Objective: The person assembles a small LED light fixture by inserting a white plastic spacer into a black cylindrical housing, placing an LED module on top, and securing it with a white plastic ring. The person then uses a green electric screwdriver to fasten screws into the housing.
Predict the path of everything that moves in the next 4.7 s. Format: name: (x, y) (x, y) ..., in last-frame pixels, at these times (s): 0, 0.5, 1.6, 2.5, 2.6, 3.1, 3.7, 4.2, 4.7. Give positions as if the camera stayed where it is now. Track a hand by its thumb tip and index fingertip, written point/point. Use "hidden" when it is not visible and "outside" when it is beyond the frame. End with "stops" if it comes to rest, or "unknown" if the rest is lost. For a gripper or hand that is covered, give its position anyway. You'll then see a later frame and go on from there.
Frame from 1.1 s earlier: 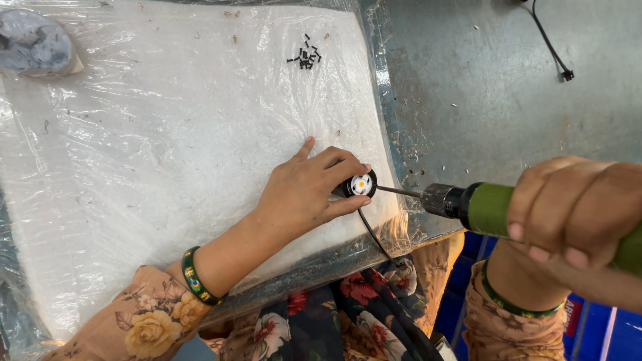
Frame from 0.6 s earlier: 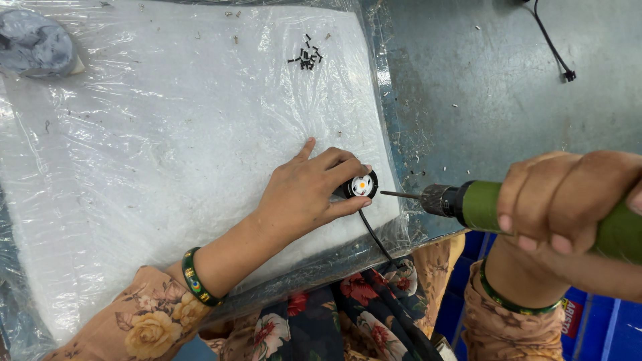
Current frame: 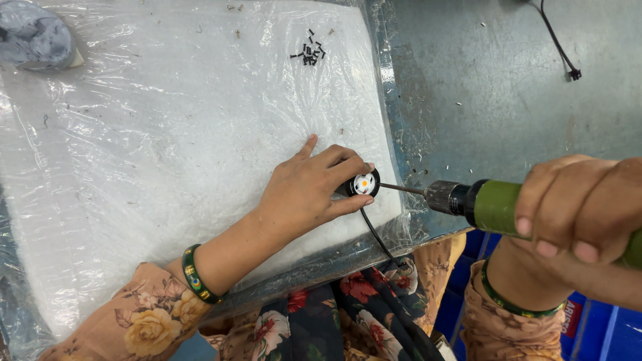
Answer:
green electric screwdriver: (510, 209) (497, 206) (491, 209) (497, 207) (502, 207) (525, 157) (534, 125) (549, 156) (538, 194)
right hand: (594, 256)/(600, 260) (572, 251)/(583, 255) (559, 248)/(569, 250) (547, 240)/(572, 261) (571, 242)/(587, 252) (640, 168)/(628, 176) outside/(614, 138) (565, 193)/(603, 173) (566, 223)/(597, 229)

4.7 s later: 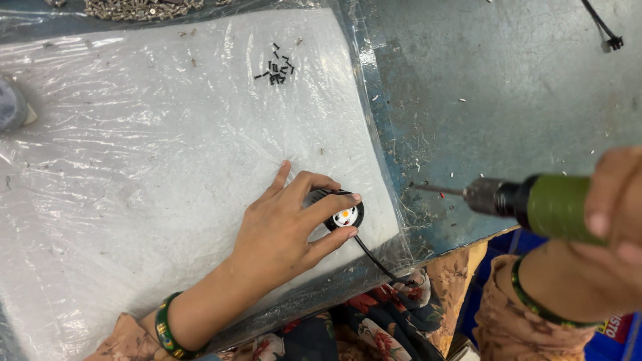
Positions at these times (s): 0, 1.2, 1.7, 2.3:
green electric screwdriver: (558, 207) (513, 244) (501, 239) (497, 236)
right hand: (593, 242)/(633, 251) (599, 302)/(637, 315) (564, 282)/(621, 301) (600, 304)/(613, 296)

